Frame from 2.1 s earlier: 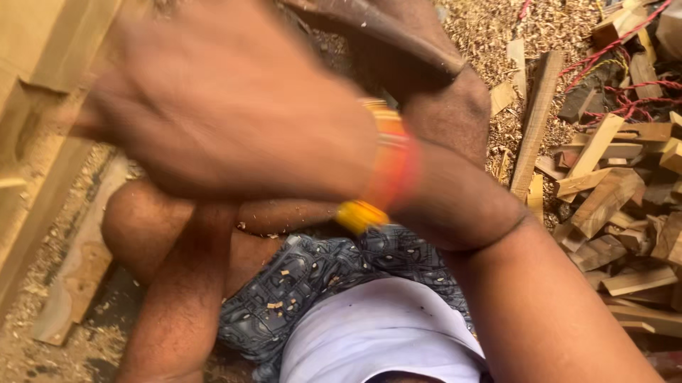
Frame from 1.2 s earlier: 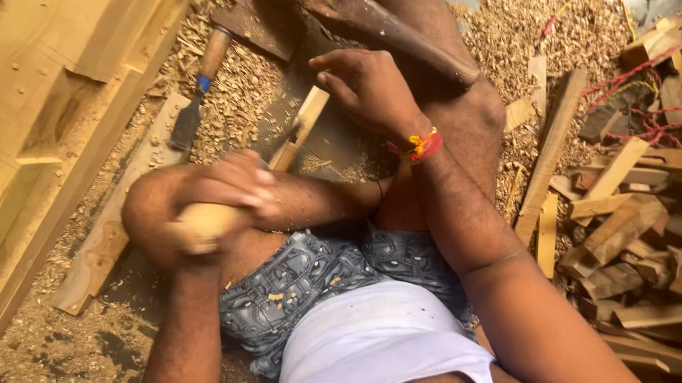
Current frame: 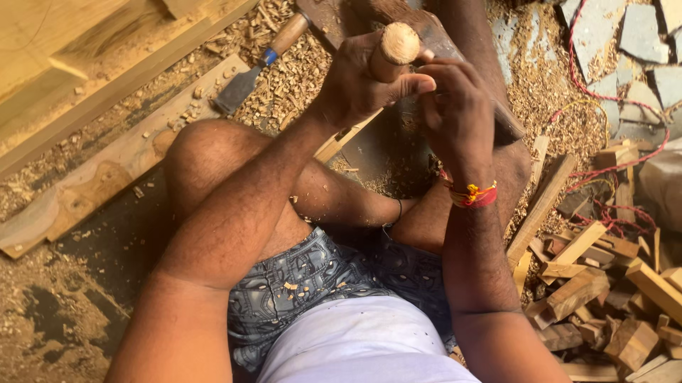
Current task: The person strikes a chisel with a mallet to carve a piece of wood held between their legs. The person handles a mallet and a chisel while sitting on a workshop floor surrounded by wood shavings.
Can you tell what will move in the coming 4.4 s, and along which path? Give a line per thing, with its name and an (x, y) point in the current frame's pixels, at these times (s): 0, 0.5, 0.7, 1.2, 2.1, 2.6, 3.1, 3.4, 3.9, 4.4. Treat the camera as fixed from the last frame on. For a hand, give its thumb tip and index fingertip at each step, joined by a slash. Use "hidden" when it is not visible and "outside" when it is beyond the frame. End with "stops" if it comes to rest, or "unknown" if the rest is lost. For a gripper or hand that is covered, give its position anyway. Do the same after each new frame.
chisel with round pale wooden handle: (390, 60) (372, 61) (364, 69) (400, 54) (446, 35) (419, 24) (381, 134) (449, 50) outside (374, 80)
left hand: (432, 85)/(429, 62) (421, 86)/(417, 69) (404, 110)/(403, 84) (411, 144)/(414, 117) (462, 58)/(449, 61) (441, 67)/outside (406, 155)/(396, 143) (434, 66)/(442, 48) (470, 23)/(456, 10) (409, 115)/(404, 95)
right hand: (422, 88)/(424, 76) (439, 85)/(439, 73) (455, 93)/(454, 73) (347, 89)/(354, 82) (536, 56)/(527, 47) (475, 70)/(478, 56) (470, 72)/(472, 59) (503, 66)/(508, 51) (499, 70)/(502, 54) (469, 72)/(469, 60)

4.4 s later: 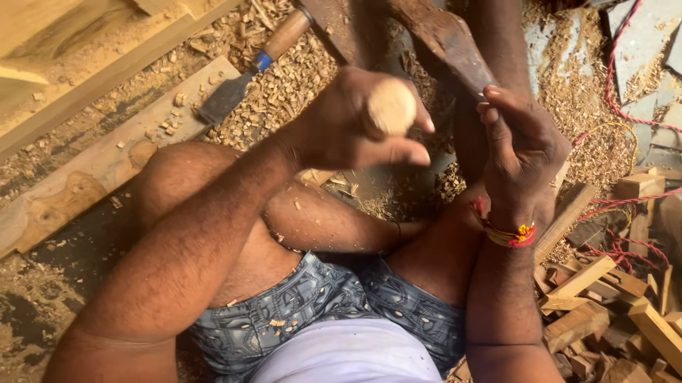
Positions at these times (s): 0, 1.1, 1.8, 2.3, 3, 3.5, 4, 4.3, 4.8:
chisel with round pale wooden handle: (384, 112) (317, 176) (446, 55) (486, 4) (424, 23) (403, 30) (387, 47) (379, 39) (386, 36)
pale wooden strip with mortise: (317, 176) (317, 176) (317, 176) (317, 176) (335, 137) (345, 145) (367, 126) (349, 101) (340, 99)
left hand: (420, 158)/(417, 133) (363, 209)/(368, 184) (416, 110)/(410, 94) (507, 50)/(485, 54) (329, 151)/(297, 134) (333, 158)/(341, 127) (348, 157)/(338, 123) (337, 130)/(322, 103) (318, 153)/(314, 90)
right hand: (496, 105)/(498, 90) (482, 105)/(476, 97) (509, 55)/(505, 27) (473, 76)/(472, 59) (413, 87)/(414, 82) (389, 94)/(391, 90) (388, 90)/(408, 73) (379, 88)/(394, 76) (381, 79)/(395, 74)

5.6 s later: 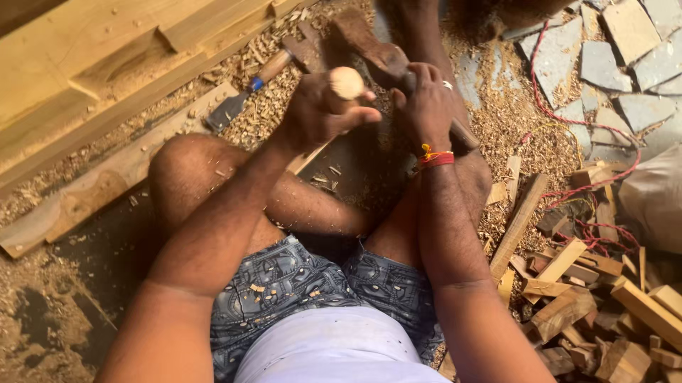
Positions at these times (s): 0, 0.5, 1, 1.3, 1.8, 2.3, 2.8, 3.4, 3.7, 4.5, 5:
chisel with round pale wooden handle: (341, 91) (338, 83) (367, 70) (364, 124) (378, 100) (366, 82) (350, 93) (354, 60) (388, 74) (365, 84) (317, 61)
dark wooden club mallet: (396, 68) (394, 70) (403, 72) (471, 53) (665, 152) outside (454, 68) (644, 156) (667, 147) (643, 147) (510, 126)
left hand: (376, 114)/(367, 102) (379, 106)/(365, 90) (401, 92)/(386, 69) (384, 157)/(374, 138) (395, 135)/(388, 114) (394, 102)/(379, 90) (378, 115)/(367, 94) (391, 88)/(381, 76) (410, 95)/(395, 76) (394, 111)/(379, 94) (351, 63)/(342, 65)
right hand: (395, 95)/(412, 67) (408, 96)/(419, 61) (413, 102)/(429, 73) (460, 116)/(499, 60) outside outside (512, 137)/(526, 90) (558, 198)/(625, 162) (674, 161)/outside (634, 137)/outside (489, 191)/(528, 153)

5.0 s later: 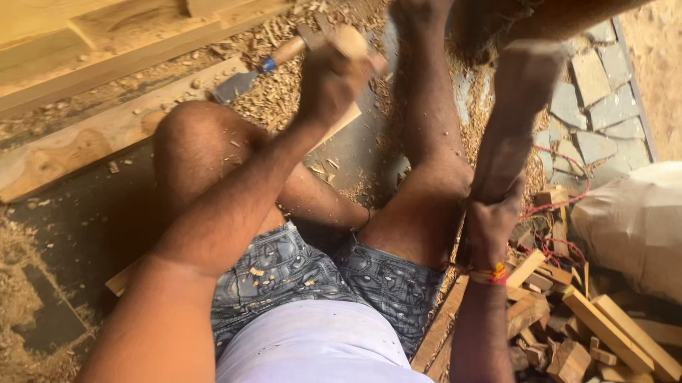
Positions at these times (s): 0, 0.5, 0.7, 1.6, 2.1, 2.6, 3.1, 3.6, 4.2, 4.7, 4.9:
chisel with round pale wooden handle: (343, 51) (348, 74) (351, 78) (344, 109) (367, 85) (345, 84) (372, 87) (399, 97) (390, 96) (384, 89) (375, 103)
dark wooden club mallet: (509, 138) (506, 157) (502, 159) (443, 90) (478, 159) (489, 165) (488, 159) (568, 182) (461, 103) (625, 117) (489, 106)
left hand: (377, 58)/(366, 59) (392, 94)/(375, 88) (392, 99)/(376, 92) (377, 128)/(363, 110) (416, 103)/(394, 91) (395, 94)/(364, 100) (402, 93)/(368, 104) (417, 120)/(412, 93) (413, 118)/(401, 95) (406, 113)/(395, 102) (401, 122)/(388, 108)
right hand: (476, 197)/(513, 166) (467, 218)/(517, 189) (467, 214)/(515, 186) (491, 147)/(499, 109) (455, 214)/(490, 179) (456, 217)/(499, 183) (459, 218)/(499, 185) (503, 211)/(544, 184) (504, 155)/(525, 124) (583, 153)/(621, 136) (490, 166)/(511, 146)

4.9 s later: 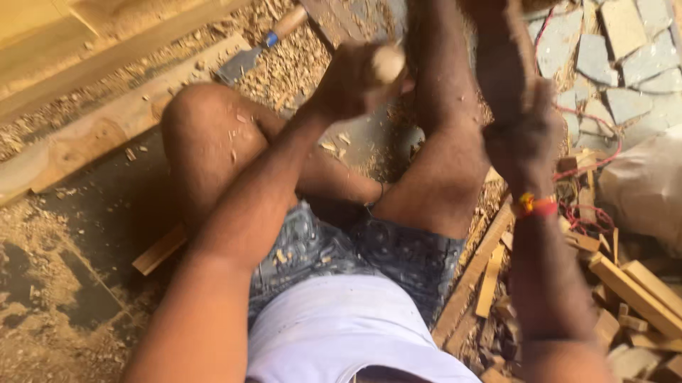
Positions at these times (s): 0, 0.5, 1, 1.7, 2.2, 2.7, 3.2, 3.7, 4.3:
chisel with round pale wooden handle: (382, 67) (378, 61) (375, 55) (370, 41) (342, 63) (321, 80) (299, 86) (297, 84) (293, 72)
dark wooden club mallet: (507, 64) (520, 104) (534, 105) (544, 105) (415, 65) (547, 127) (580, 121) (564, 190) (564, 190)
pale wooden strip with mortise: (159, 250) (159, 250) (159, 250) (159, 250) (159, 250) (159, 250) (159, 250) (159, 250) (348, 101)
flat brown wooden block: (335, 21) (335, 21) (335, 21) (335, 21) (335, 21) (335, 21) (335, 21) (339, 17) (394, 70)
left hand: (410, 86)/(396, 72) (450, 29)/(432, 40) (426, 32)/(409, 36) (406, 55)/(393, 51) (377, 87)/(369, 83) (325, 125)/(334, 100) (319, 147)/(296, 113) (315, 142)/(294, 125) (321, 130)/(296, 113)
right hand: (509, 129)/(532, 105) (483, 178)/(485, 163) (484, 176)/(485, 166) (500, 161)/(509, 146) (487, 116)/(497, 99) (509, 183)/(553, 157) (482, 121)/(501, 103) (341, 53)/(368, 7) (378, 71)/(404, 56)

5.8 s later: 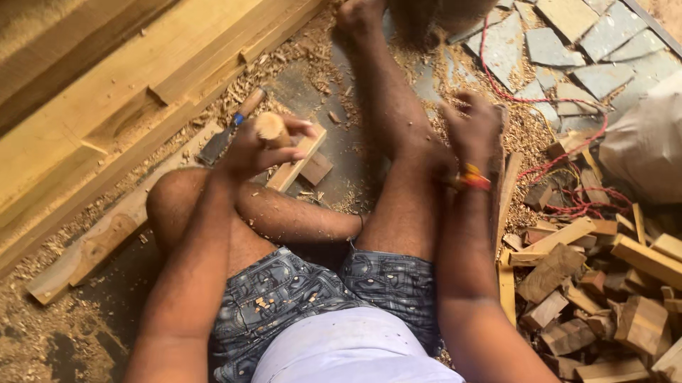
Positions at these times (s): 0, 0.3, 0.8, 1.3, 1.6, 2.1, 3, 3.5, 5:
chisel with round pale wooden handle: (274, 132) (291, 130) (260, 115) (275, 86) (306, 119) (302, 89) (303, 110) (309, 114) hidden
dark wooden club mallet: (497, 202) (488, 165) (491, 168) (482, 152) (496, 112) (418, 100) (506, 94) (361, 75) (463, 132)
pale wooden strip with mortise: (295, 160) (241, 128) stops
left hand: (301, 156)/(302, 129) (324, 121)/(315, 119) (308, 117)/(301, 112) (304, 89)/(294, 84) (333, 128)/(330, 115) (336, 101)/(330, 96) (335, 116)/(325, 115) (335, 116)/(325, 115) (377, 83)/(362, 93)
right hand: (429, 115)/(447, 105) (474, 183)/(517, 174) (476, 206)/(485, 210) (479, 191)/(490, 183) (465, 180)/(467, 167) (439, 170)/(446, 145) (519, 95)/(538, 59) (455, 118)/(456, 87) (459, 206)/(467, 188)

